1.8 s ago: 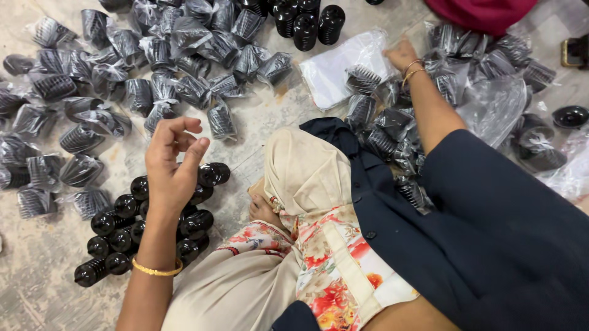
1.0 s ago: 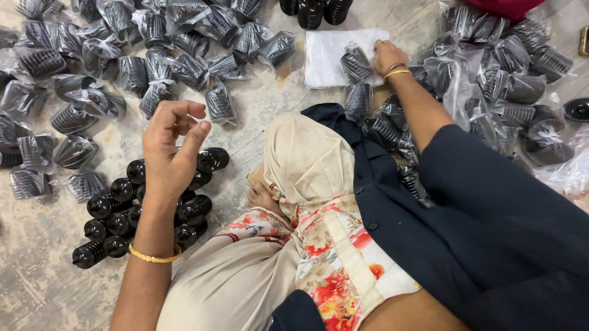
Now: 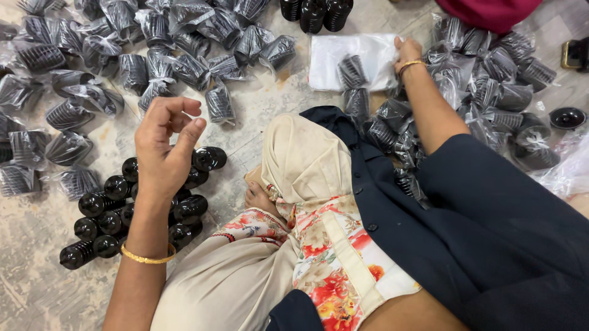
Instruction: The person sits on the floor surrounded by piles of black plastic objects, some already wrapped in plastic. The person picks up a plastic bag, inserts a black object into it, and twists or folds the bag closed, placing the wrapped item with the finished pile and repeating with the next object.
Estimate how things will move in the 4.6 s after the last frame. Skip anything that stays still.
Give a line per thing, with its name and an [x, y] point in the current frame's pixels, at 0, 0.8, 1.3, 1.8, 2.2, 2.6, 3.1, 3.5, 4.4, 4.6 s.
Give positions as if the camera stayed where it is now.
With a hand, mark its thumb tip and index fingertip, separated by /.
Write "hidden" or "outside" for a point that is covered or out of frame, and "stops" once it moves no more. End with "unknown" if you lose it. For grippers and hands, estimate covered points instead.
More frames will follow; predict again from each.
clear plastic bag: hidden hidden hidden [378, 57] [340, 17] [158, 119] [167, 190] [206, 194] [197, 183] [195, 178]
clear plastic bag: hidden hidden hidden [378, 57] [340, 17] [155, 92] [166, 171] [144, 113] [171, 95] [166, 93]
left hand: [201, 120]/[195, 110] [202, 114]/[195, 100] [193, 124]/[186, 110] [177, 137]/[170, 122] [200, 127]/[204, 111] [163, 126]/[168, 113] [135, 160]/[139, 161] [142, 160]/[140, 161] [145, 160]/[137, 163] [142, 157]/[134, 160]
right hand: [392, 24]/[395, 21] [386, 45]/[386, 42] [381, 49]/[391, 35] [400, 28]/[410, 22] [334, 10]/outside [195, 191]/[183, 195] [180, 180]/[161, 126] [172, 145]/[179, 134] [165, 134]/[167, 121] [161, 131]/[164, 122]

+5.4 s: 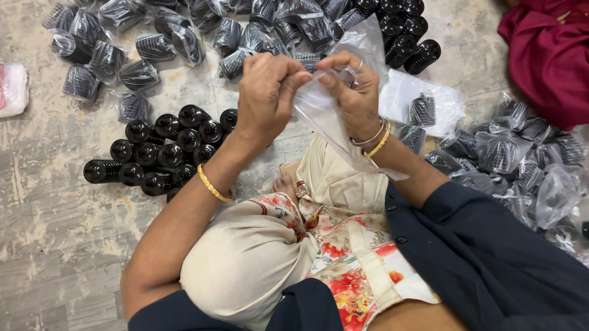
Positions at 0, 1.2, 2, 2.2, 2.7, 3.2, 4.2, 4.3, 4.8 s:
clear plastic bag: [333, 118] [291, 164] [255, 152] [255, 158] [263, 160] [330, 182] [420, 145] [410, 156] [391, 196]
clear plastic bag: [363, 46] [301, 102] [281, 129] [285, 135] [293, 151] [348, 124] [447, 141] [433, 167] [429, 189]
black ribbed plastic piece: [264, 139] [264, 139] [267, 161] [269, 164] [271, 156] [298, 147] [374, 122] [357, 129] [343, 175]
left hand: [310, 77]/[300, 79] [260, 150]/[258, 142] [244, 156]/[241, 152] [246, 164]/[243, 158] [252, 151]/[253, 144] [323, 195]/[318, 190] [404, 186]/[422, 176] [418, 204]/[432, 195] [413, 183]/[423, 175]
right hand: [322, 77]/[323, 67] [293, 129]/[305, 129] [254, 135]/[256, 132] [257, 144]/[263, 144] [266, 144]/[266, 148] [348, 188]/[344, 184] [431, 111]/[424, 119] [419, 127]/[412, 129] [409, 150]/[402, 144]

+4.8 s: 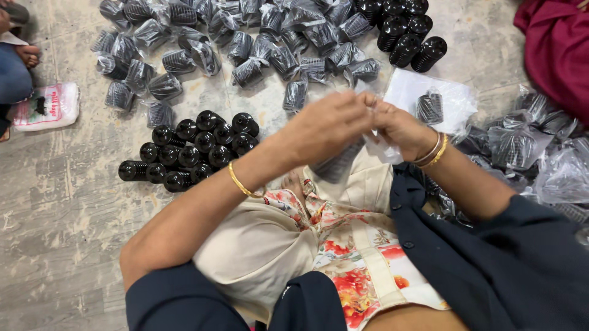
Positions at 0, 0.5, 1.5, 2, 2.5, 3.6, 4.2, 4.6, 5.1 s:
clear plastic bag: [342, 152] [356, 103] [363, 98] [367, 97] [359, 102] [345, 104] [330, 106] [342, 132] [348, 136]
clear plastic bag: [382, 147] [387, 121] [435, 73] [448, 89] [437, 81] [388, 79] [374, 107] [373, 99] [372, 95]
black ribbed plastic piece: [337, 160] [352, 107] [360, 104] [369, 104] [360, 105] [346, 109] [329, 108] [341, 137] [348, 143]
left hand: [357, 137]/[363, 126] [352, 100]/[360, 97] [360, 106]/[360, 101] [363, 102]/[364, 92] [354, 119]/[360, 108] [322, 122]/[335, 114] [340, 135]/[348, 133] [341, 119]/[347, 112] [342, 130]/[355, 119]
right hand: [361, 111]/[355, 106] [379, 94]/[377, 87] [368, 100]/[383, 74] [372, 99]/[401, 76] [370, 111]/[386, 79] [362, 92]/[365, 90] [360, 107]/[362, 106] [351, 119]/[354, 116] [358, 129]/[371, 102]

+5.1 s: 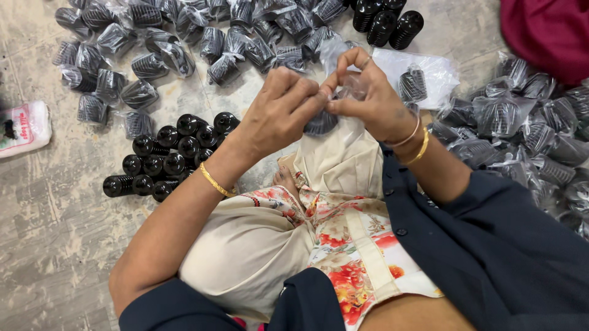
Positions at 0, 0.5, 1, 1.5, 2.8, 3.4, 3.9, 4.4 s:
clear plastic bag: [341, 64] [377, 45] [388, 46] [343, 51] hidden [262, 59] [265, 67] [270, 85]
left hand: [312, 107]/[324, 92] [314, 110]/[320, 95] [318, 112]/[323, 101] [317, 114]/[322, 101] [263, 45]/[245, 28] [241, 51]/[233, 62] [247, 55]/[242, 61] [251, 58]/[245, 61]
right hand: [330, 104]/[340, 73] [333, 93]/[335, 73] [335, 100]/[332, 92] [334, 98]/[330, 95] unknown

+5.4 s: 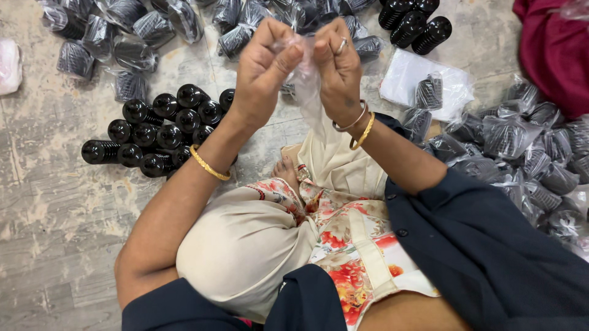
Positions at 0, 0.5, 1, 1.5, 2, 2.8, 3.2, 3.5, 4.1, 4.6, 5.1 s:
clear plastic bag: [308, 83] [295, 132] [257, 145] [247, 146] [248, 146] [244, 151] [253, 155] [275, 149] [301, 92] [332, 89] [347, 121]
black ribbed plastic piece: [236, 126] [236, 126] [236, 126] [246, 144] [249, 147] [253, 155] [263, 161] [283, 156] [286, 94] [302, 93] [316, 122]
left hand: [299, 44]/[291, 46] [273, 132]/[277, 132] [247, 142]/[249, 141] [239, 138]/[242, 135] [238, 139]/[242, 136] [231, 142]/[235, 138] [230, 139]/[234, 133] [252, 134]/[260, 135] [276, 95]/[282, 65] [303, 90]/[325, 66] [344, 122]/[355, 114]
right hand: [322, 43]/[316, 57] [306, 116]/[316, 108] [232, 123]/[225, 117] [225, 129]/[224, 126] [225, 125]/[225, 122] [232, 127]/[235, 125] [243, 128]/[247, 131] [252, 115]/[259, 119] [323, 81]/[314, 67] [369, 73]/[368, 83] [354, 88]/[349, 98]

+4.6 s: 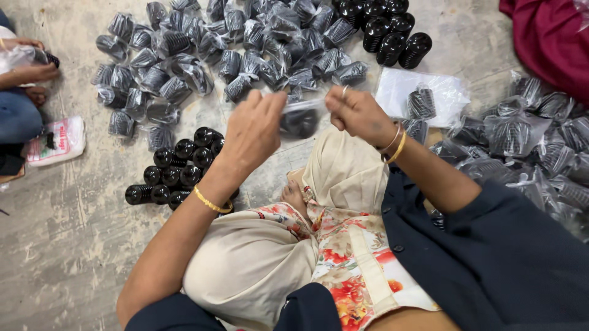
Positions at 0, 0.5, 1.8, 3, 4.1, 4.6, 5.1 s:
clear plastic bag: [299, 117] [317, 141] [302, 100] [305, 133] [309, 138] [304, 128] [303, 137]
black ribbed plastic piece: [299, 121] [317, 143] [300, 102] [303, 138] [307, 143] [301, 134] [299, 143]
left hand: [274, 122]/[286, 101] [313, 142]/[318, 134] [293, 116]/[297, 113] [298, 128]/[302, 124] [293, 135]/[300, 123] [295, 128]/[297, 119] [289, 134]/[292, 122]
right hand: [329, 99]/[331, 107] [321, 113]/[319, 121] [321, 104]/[321, 91] [314, 107]/[313, 114] [316, 114]/[316, 115] [311, 114]/[315, 105] [308, 124]/[304, 106]

